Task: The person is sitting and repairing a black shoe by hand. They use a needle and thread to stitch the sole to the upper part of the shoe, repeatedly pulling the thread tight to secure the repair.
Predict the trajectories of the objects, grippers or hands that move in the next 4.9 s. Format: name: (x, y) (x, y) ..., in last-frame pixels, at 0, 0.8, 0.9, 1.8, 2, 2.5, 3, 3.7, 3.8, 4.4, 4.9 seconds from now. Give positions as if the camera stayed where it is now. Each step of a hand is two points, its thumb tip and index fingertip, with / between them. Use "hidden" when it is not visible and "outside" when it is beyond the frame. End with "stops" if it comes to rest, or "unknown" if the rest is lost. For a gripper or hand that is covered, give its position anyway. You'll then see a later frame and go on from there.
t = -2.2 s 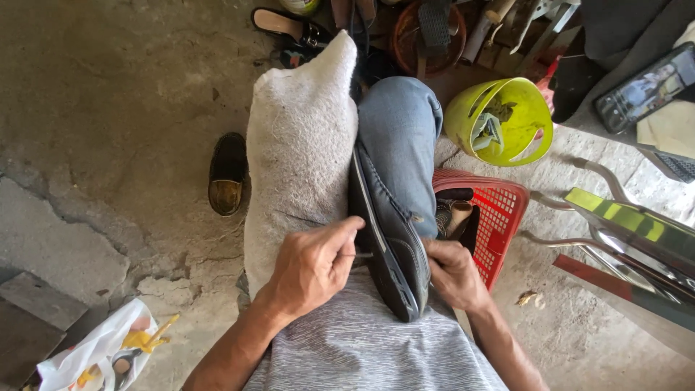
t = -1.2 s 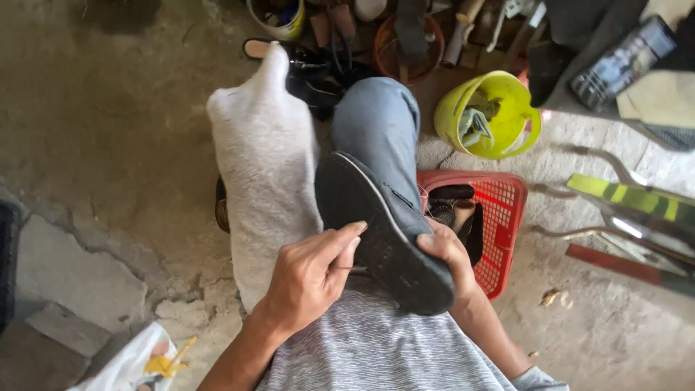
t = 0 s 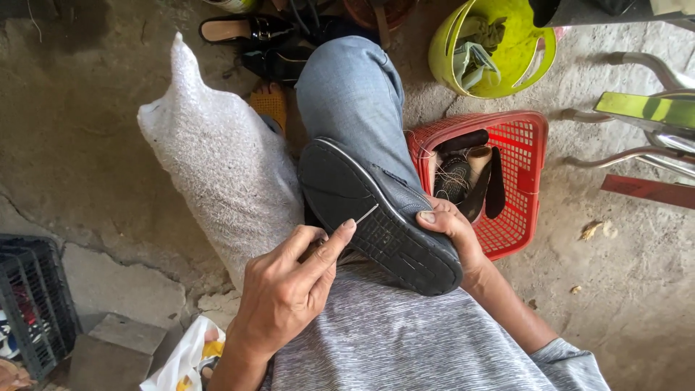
black leather loafer: (380, 217) (343, 207) (341, 204) (346, 208) (346, 214) (346, 214) (346, 214) (355, 205) (356, 204) (359, 200) (343, 208)
stitching awl needle: (354, 223) (320, 214) (320, 212) (310, 214) (306, 216) (303, 218) (306, 217) (307, 210) (309, 209) (318, 200) (313, 205)
left hand: (328, 250)/(350, 223) (300, 239)/(319, 209) (301, 236)/(319, 206) (300, 226)/(317, 203) (293, 228)/(309, 211) (296, 226)/(308, 213) (297, 227)/(309, 212) (296, 221)/(314, 201) (297, 219)/(316, 200) (305, 211)/(327, 190) (300, 210)/(319, 198)
right hand: (420, 214)/(405, 221) (355, 235)/(378, 242) (351, 234)/(372, 240) (367, 231)/(372, 222) (450, 173)/(466, 163) (401, 229)/(397, 223) (372, 208)/(366, 196) (376, 203)/(367, 191) (376, 201)/(368, 191) (377, 206)/(370, 196) (358, 208)/(348, 192)

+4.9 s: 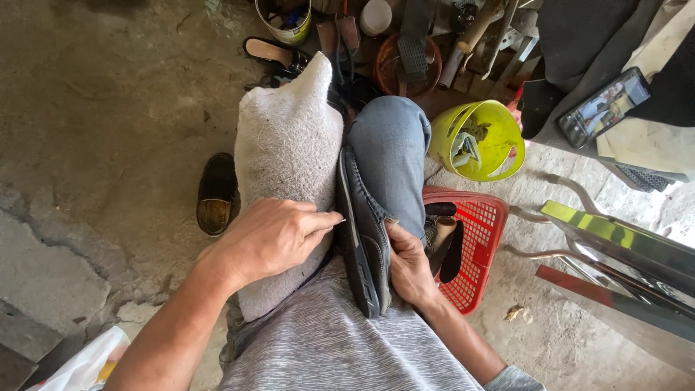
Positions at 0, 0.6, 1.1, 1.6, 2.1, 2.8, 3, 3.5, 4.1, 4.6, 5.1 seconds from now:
stitching awl needle: (338, 223) (339, 221) (342, 221) (342, 221) (346, 220) (345, 226) (334, 229) (244, 249) (308, 252) (303, 265) (312, 312)
left hand: (328, 224)/(342, 218) (329, 224)/(344, 217) (332, 225)/(348, 218) (337, 224)/(352, 217) (339, 220)/(352, 215) (347, 233)/(345, 231) (345, 233)/(319, 238) (267, 257)/(223, 275) (322, 265)/(320, 246) (331, 267)/(330, 280) (322, 280)/(309, 308)
right hand: (371, 236)/(363, 220) (366, 240)/(365, 214) (366, 242)/(364, 217) (365, 246)/(364, 219) (366, 246)/(365, 219) (391, 247)/(378, 242) (383, 248)/(370, 240) (387, 255)/(379, 247) (509, 292)/(503, 309) (374, 281)/(390, 227) (367, 285)/(377, 278)

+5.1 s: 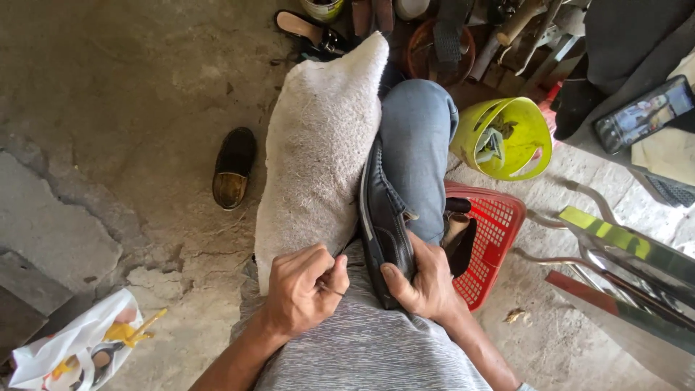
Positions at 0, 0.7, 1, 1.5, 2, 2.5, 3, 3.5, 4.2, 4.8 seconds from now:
black leather loafer: (386, 223) (408, 226) (408, 228) (395, 222) (395, 222) (396, 227) (400, 224) (363, 208) (333, 205) (359, 203)
stitching awl needle: (331, 290) (377, 240) (389, 231) (285, 256) (361, 249) (366, 252) (361, 248) (341, 259) (311, 275) (314, 262)
thin dark thread: hidden hidden hidden (354, 211) (350, 190) hidden hidden hidden hidden hidden
left hand: (344, 259)/(328, 286) (375, 213)/(383, 215) (377, 204)/(400, 191) (318, 252)/(326, 251) (360, 229)/(365, 192) (360, 229)/(377, 224) (364, 227)/(371, 218) (345, 268)/(326, 264) (278, 223)/(325, 201) (362, 274)/(339, 227)
right hand: (387, 269)/(396, 263) (451, 256)/(429, 224) (445, 262)/(423, 231) (423, 257)/(419, 246) (497, 247)/(485, 255) (430, 272)/(416, 263) (451, 266)/(430, 252) (380, 296)/(375, 275) (330, 296)/(349, 258) (391, 235)/(385, 232)

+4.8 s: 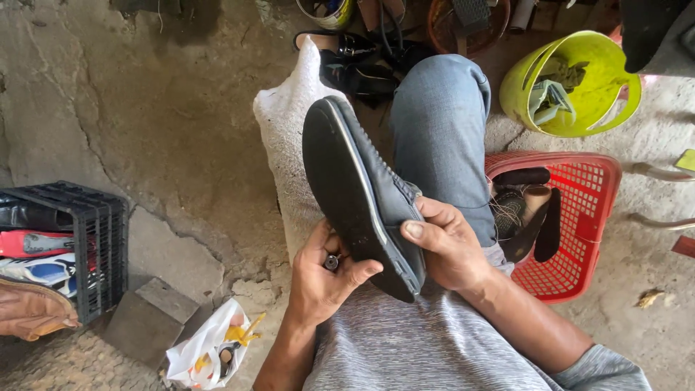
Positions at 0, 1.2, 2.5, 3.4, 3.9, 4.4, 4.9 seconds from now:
black leather loafer: (364, 199) (379, 193) (434, 213) (417, 220) (413, 214) (412, 211) (388, 220)
stitching awl needle: (332, 262) (350, 256) (431, 225) (390, 223) (390, 220) (393, 214) (350, 202)
left hand: (380, 267)/(355, 225) (392, 245)/(355, 190) (405, 249)/(429, 226) (367, 241)/(394, 220) (374, 236)/(404, 212) (382, 224)/(410, 204) (347, 216)/(354, 201)
right hand: (401, 225)/(396, 223) (385, 242)/(382, 214) (472, 211)/(449, 207) (414, 244)/(426, 236) (416, 238)/(424, 246) (422, 238)/(427, 242) (437, 237)/(414, 216)

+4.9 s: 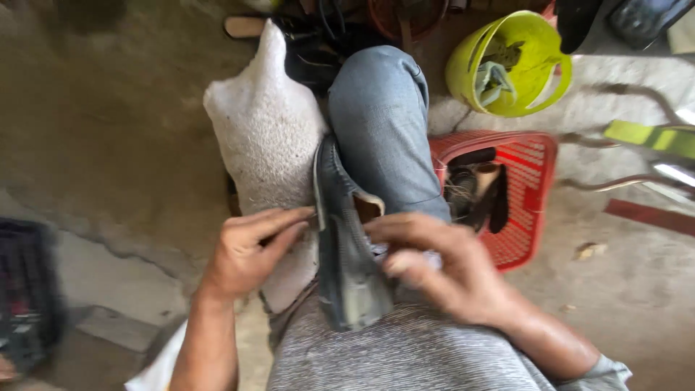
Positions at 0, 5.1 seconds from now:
black leather loafer: (347, 239) (376, 236)
left hand: (304, 230)/(310, 213) (226, 250)/(203, 246)
right hand: (401, 253)/(375, 227) (388, 231)/(376, 215)

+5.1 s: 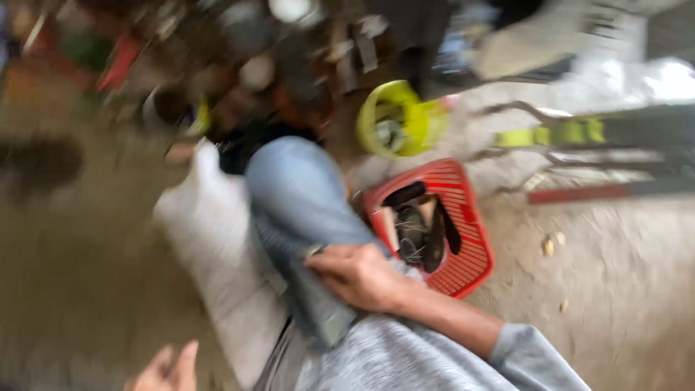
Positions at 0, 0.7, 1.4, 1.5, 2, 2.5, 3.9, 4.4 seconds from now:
black leather loafer: (304, 280) (292, 265) (292, 269) (294, 270) (300, 262) (300, 262) (305, 260) (313, 262)
stitching awl needle: hidden (219, 324) (291, 385) outside (276, 298) (253, 279) (297, 306) (298, 308)
left hand: (191, 347)/(169, 351) (246, 313)/(240, 316) (287, 348)/(280, 387) (283, 357)/outside (263, 279)/(255, 289) (267, 288)/(269, 286) (282, 290)/(292, 284) (285, 287)/(290, 279)
right hand: (321, 275)/(305, 263) (409, 242)/(414, 259) (325, 339)/(310, 272) (326, 342)/(310, 272) (406, 264)/(400, 265) (366, 240)/(358, 230) (339, 272)/(323, 266) (381, 289)/(364, 279)

